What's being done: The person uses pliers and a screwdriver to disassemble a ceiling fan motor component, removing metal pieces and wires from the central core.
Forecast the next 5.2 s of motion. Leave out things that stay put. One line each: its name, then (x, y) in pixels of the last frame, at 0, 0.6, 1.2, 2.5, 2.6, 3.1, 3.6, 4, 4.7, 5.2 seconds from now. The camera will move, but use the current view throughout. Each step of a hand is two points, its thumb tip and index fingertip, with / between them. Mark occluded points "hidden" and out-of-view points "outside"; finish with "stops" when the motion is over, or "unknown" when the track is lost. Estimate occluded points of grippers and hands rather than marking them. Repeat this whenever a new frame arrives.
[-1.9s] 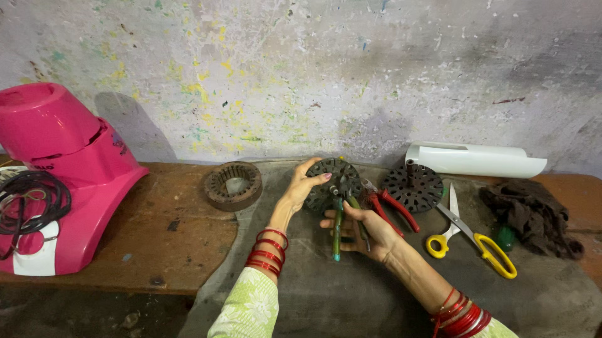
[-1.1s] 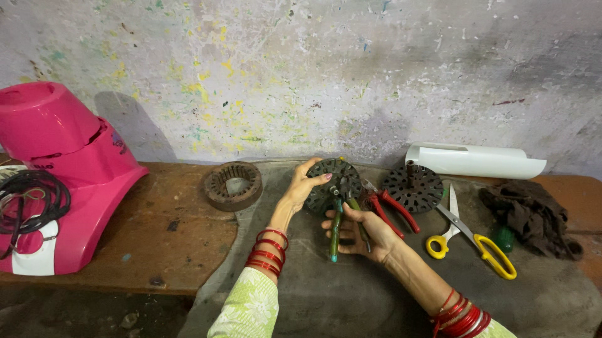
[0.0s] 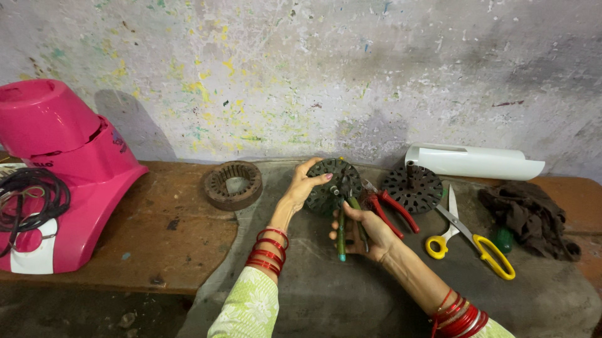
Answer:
right hand: (347, 203)/(335, 215) (338, 212)/(347, 221) (348, 207)/(331, 220) (345, 206)/(343, 219) (347, 209)/(347, 222) (345, 204)/(323, 217) (347, 202)/(329, 212) (347, 201)/(333, 212) (338, 209)/(348, 216) (345, 214)/(354, 218)

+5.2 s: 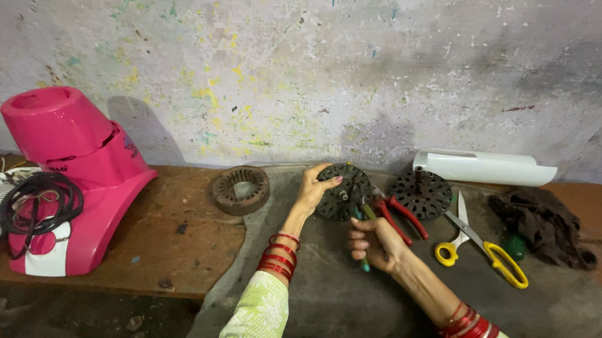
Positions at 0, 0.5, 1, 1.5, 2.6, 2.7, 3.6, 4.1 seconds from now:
green-handled pliers: (365, 221) (379, 215) (382, 224) (370, 233) (392, 219) (390, 212) (387, 231) (387, 231)
left hand: (340, 179)/(339, 167) (343, 182)/(343, 171) (344, 181)/(343, 171) (362, 180)/(349, 164) (357, 165)/(331, 163) (357, 167)/(332, 164) (344, 189)/(340, 166) (350, 188)/(339, 165)
right hand: (354, 222)/(362, 226) (382, 233)/(393, 222) (381, 244)/(376, 230) (364, 230)/(357, 235) (379, 228)/(384, 212) (383, 222)/(401, 217) (364, 178)/(367, 168) (364, 183)/(366, 170)

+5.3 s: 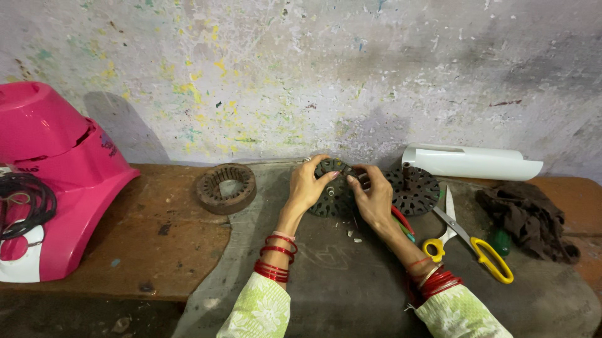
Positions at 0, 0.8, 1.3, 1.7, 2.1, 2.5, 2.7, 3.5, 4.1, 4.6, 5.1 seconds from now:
dark slotted fan stator with shaft: (332, 189) (332, 189) (332, 188) (332, 189) (329, 193) (327, 195) (327, 197) (323, 201) stops
left hand: (336, 174)/(328, 160) (337, 174)/(328, 159) (339, 175)/(326, 159) (328, 162)/(327, 159) (318, 160)/(323, 166) (318, 170)/(314, 173) (321, 176)/(319, 174) (328, 178)/(327, 168) (332, 180)/(333, 169) (331, 177)/(333, 167) (331, 181)/(334, 172)
right hand: (350, 177)/(356, 166) (357, 177)/(355, 167) (351, 180)/(356, 168) (358, 179)/(352, 170) (351, 189)/(351, 176) (351, 193)/(348, 181) (353, 199)/(348, 184) (341, 203)/(337, 197) (336, 206)/(338, 204) stops

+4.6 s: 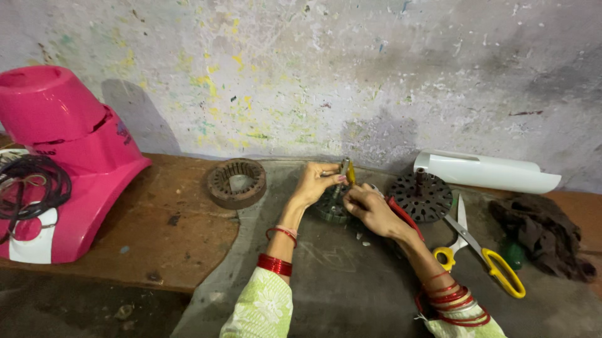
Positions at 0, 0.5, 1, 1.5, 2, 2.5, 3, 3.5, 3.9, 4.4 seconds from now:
left hand: (343, 178)/(345, 169) (343, 182)/(347, 174) (346, 185)/(346, 174) (351, 190)/(333, 184) (345, 192)/(333, 190) (344, 192)/(336, 187) (345, 194)/(337, 189) (350, 188)/(339, 188) (348, 185)/(338, 187) (346, 184)/(332, 189)

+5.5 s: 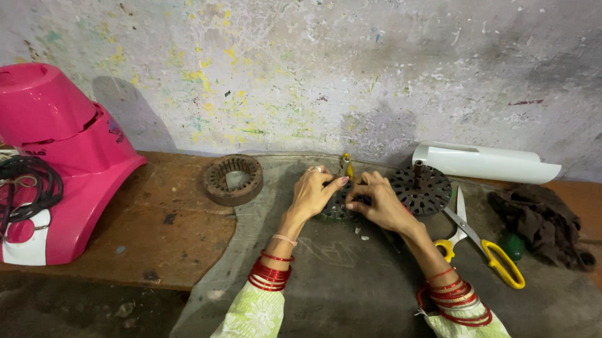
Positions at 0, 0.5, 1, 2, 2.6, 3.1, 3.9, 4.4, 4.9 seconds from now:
right hand: (348, 210)/(349, 202) (347, 209)/(351, 203) (348, 208)/(350, 204) (360, 203)/(357, 199) (360, 204)/(353, 182) (358, 208)/(362, 205) (364, 193)/(367, 189) (370, 182)/(372, 166) (351, 201)/(354, 196)

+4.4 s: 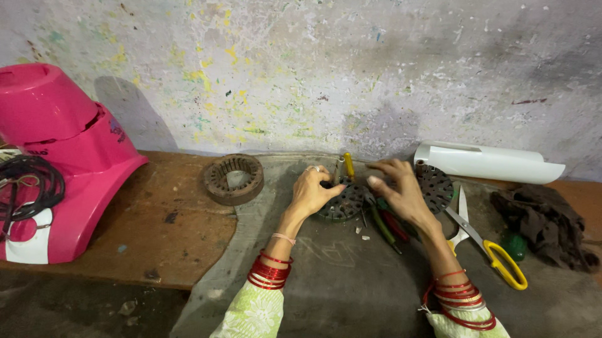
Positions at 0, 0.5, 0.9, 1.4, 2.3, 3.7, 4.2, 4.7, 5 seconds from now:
right hand: (370, 181)/(372, 166) (351, 201)/(354, 195) (352, 203)/(353, 184) (344, 209)/(348, 204) (379, 163)/(375, 166) (351, 206)/(353, 201) (383, 171)/(382, 166) (346, 211)/(349, 204) (346, 208)/(351, 206)

